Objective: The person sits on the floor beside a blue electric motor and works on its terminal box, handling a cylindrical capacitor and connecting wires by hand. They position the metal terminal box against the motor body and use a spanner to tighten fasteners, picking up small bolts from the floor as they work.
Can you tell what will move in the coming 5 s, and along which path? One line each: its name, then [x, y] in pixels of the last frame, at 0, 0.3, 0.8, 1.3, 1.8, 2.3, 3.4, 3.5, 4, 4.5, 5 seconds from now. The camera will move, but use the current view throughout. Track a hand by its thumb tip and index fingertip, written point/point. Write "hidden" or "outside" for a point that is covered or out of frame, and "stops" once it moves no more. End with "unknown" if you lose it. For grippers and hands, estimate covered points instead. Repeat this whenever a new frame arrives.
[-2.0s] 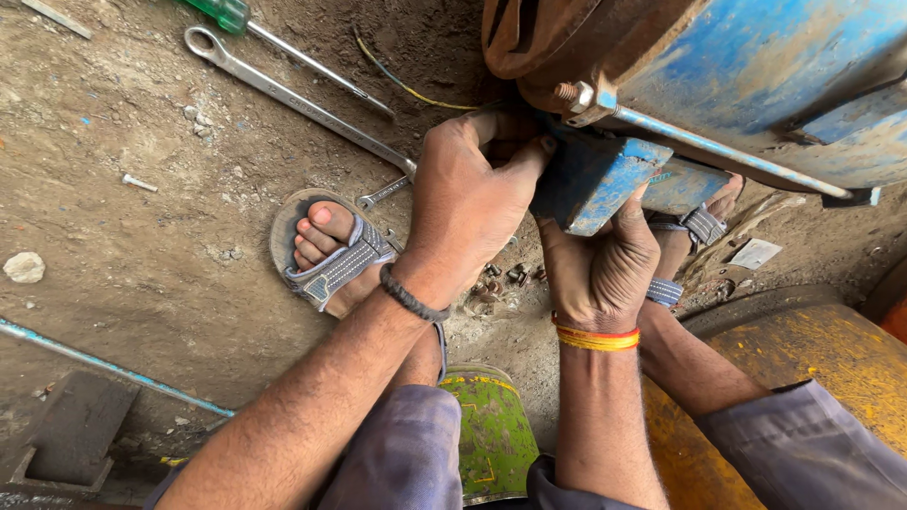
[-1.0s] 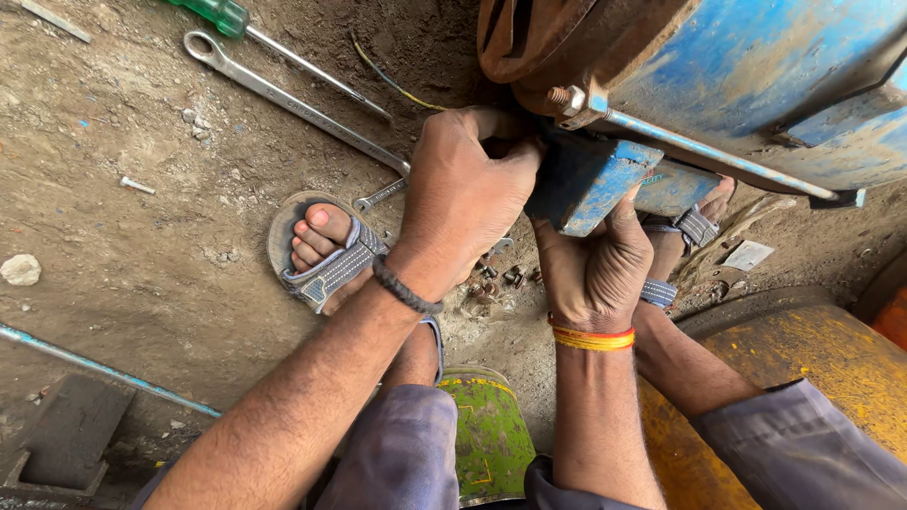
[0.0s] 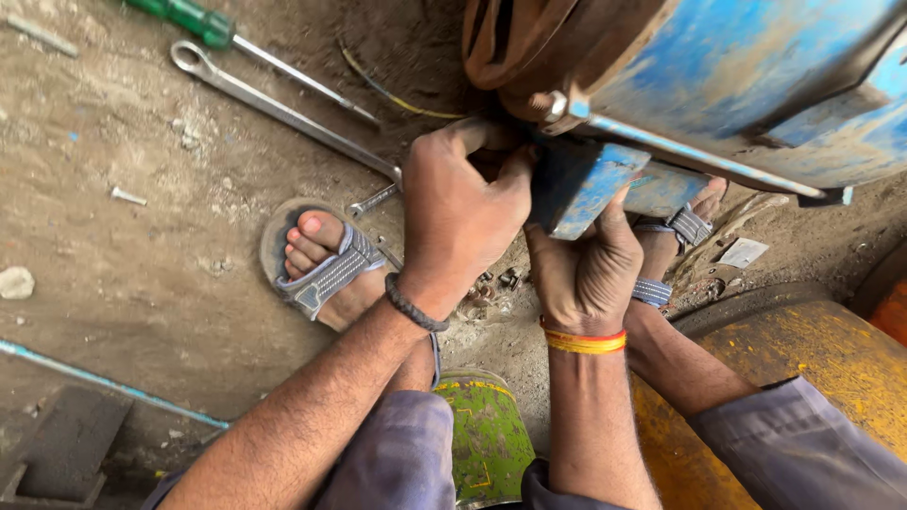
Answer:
blue metal terminal box with capacitor housing: [601, 187] [598, 187] [579, 180] [572, 172] [556, 150] stops
small silver bolt: [129, 195] [129, 195] [129, 195] [129, 195] [129, 195] [129, 195] [129, 195] [129, 195] [129, 195] [129, 195] [91, 246]
left hand: [525, 148]/[517, 148] [521, 158]/[513, 154] [238, 196]/[247, 179] [281, 203]/[291, 196] [280, 201]/[289, 196] [275, 201]/[287, 198] [237, 223]/[256, 216] [238, 232]/[255, 227] [135, 272]/[150, 263] [362, 372]/[357, 359] [143, 147]/[100, 130]
right hand: [621, 192]/[599, 145] [621, 191]/[602, 143] [609, 174]/[593, 130] [622, 162]/[597, 119] [613, 201]/[562, 189] [469, 292]/[492, 288] [523, 262]/[541, 254] [510, 271]/[533, 260] [508, 235]/[516, 238] [427, 226]/[447, 211] [476, 220]/[486, 218]

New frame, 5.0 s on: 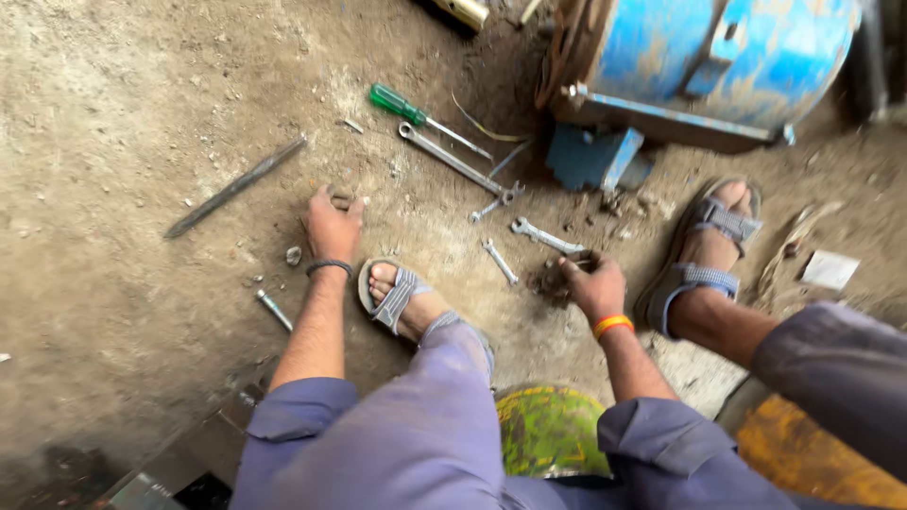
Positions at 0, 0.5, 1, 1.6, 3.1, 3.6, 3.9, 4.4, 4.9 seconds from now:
blue metal terminal box with capacitor housing: [598, 157] [598, 157] [598, 157] [598, 157] [617, 170] [563, 183] [549, 184] stops
small silver bolt: [373, 186] [393, 151] hidden hidden hidden hidden hidden hidden hidden
left hand: [366, 199]/[349, 191] [385, 158]/[401, 131] [542, 192]/[540, 184] [558, 116]/[552, 117] [528, 168]/[561, 151] [499, 189]/[530, 167] [487, 191]/[521, 170] [500, 185]/[531, 167] [492, 189]/[528, 166]
right hand: [563, 261]/[571, 262] [497, 190]/[490, 188] [548, 178]/[530, 166] [626, 194]/[613, 182] [660, 194]/[646, 183] [660, 193]/[659, 189] [653, 191]/[650, 188] [659, 190]/[651, 189] [652, 192]/[643, 189]

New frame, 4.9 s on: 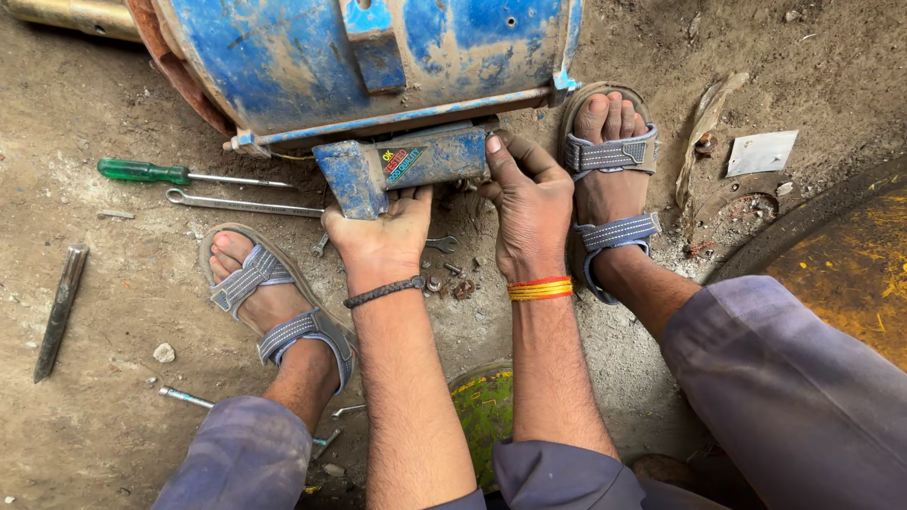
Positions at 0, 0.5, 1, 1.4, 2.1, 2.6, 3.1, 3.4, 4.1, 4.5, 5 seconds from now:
right hand: [494, 142]/[492, 134] [494, 140]/[503, 133] [495, 140]/[509, 116] [496, 140]/[507, 119] [505, 140]/[500, 129] [510, 137]/[497, 136] [506, 136]/[498, 131] [505, 133]/[494, 127] [507, 138]/[497, 125] [507, 138]/[495, 125] [510, 131]/[497, 119]

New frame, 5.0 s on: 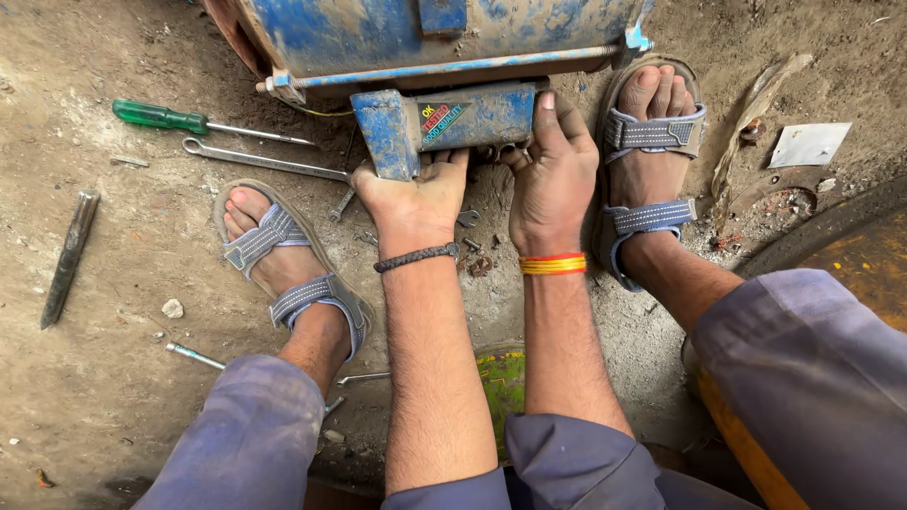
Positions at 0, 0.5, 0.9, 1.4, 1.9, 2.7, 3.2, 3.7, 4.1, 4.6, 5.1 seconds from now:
blue metal terminal box with capacitor housing: [434, 123] [430, 125] [430, 125] [431, 123] [433, 123] [438, 121] [460, 115] [480, 110] [480, 110] [489, 113] [488, 111]
left hand: [367, 147]/[401, 101] [363, 153]/[400, 107] [366, 148]/[399, 103] [365, 148]/[401, 101] [366, 151]/[402, 105] [372, 154]/[407, 111] [399, 136]/[428, 105] [392, 104]/[403, 92] [405, 109]/[420, 96] [423, 131]/[429, 124] [421, 114]/[428, 101]
right hand: [552, 100]/[536, 86] [550, 102]/[537, 91] [548, 103]/[537, 95] [551, 99]/[536, 88] [547, 100]/[538, 90] [534, 115]/[519, 93] [517, 96]/[477, 142] [503, 96]/[479, 95] [507, 88]/[475, 84] [518, 84]/[483, 60] [482, 108]/[474, 76]

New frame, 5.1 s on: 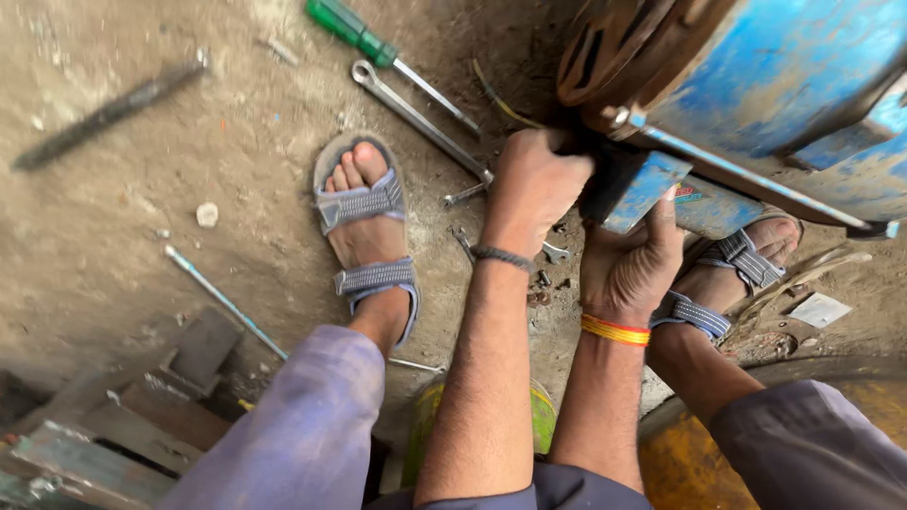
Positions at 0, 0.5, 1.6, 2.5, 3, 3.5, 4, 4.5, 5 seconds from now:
blue metal terminal box with capacitor housing: [663, 195] [676, 186] [679, 182] [674, 186] [666, 185] stops
right hand: [667, 194]/[659, 158] [676, 191]/[677, 152] [682, 183]/[674, 146] [682, 186]/[661, 147] [670, 187]/[657, 153] [678, 184]/[659, 149] stops

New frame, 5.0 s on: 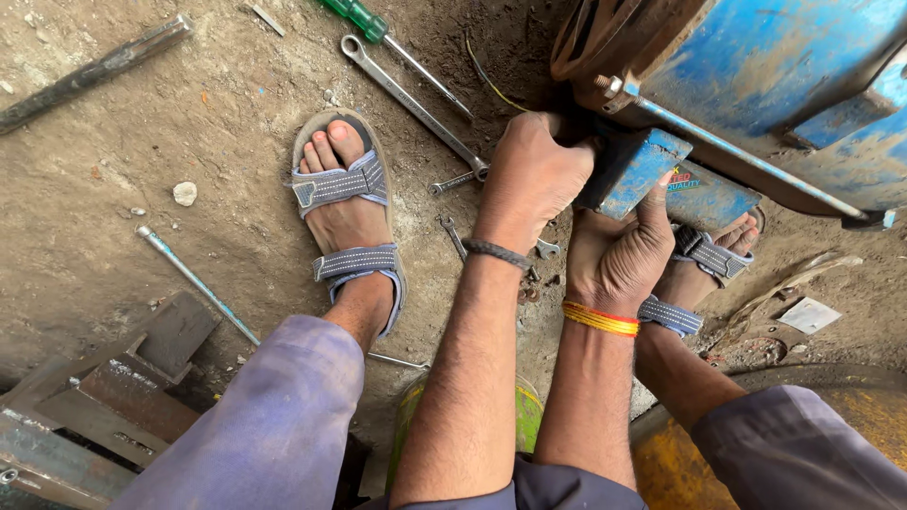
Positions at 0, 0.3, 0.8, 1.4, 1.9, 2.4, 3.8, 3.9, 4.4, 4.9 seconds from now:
left hand: [584, 143]/[577, 139] [585, 149]/[580, 146] [584, 143]/[581, 148] [580, 152]/[576, 147] [591, 145]/[585, 148] [585, 144]/[584, 154] [562, 181]/[543, 156] [567, 214]/[561, 188] [568, 216]/[578, 209] [580, 227]/[585, 231]

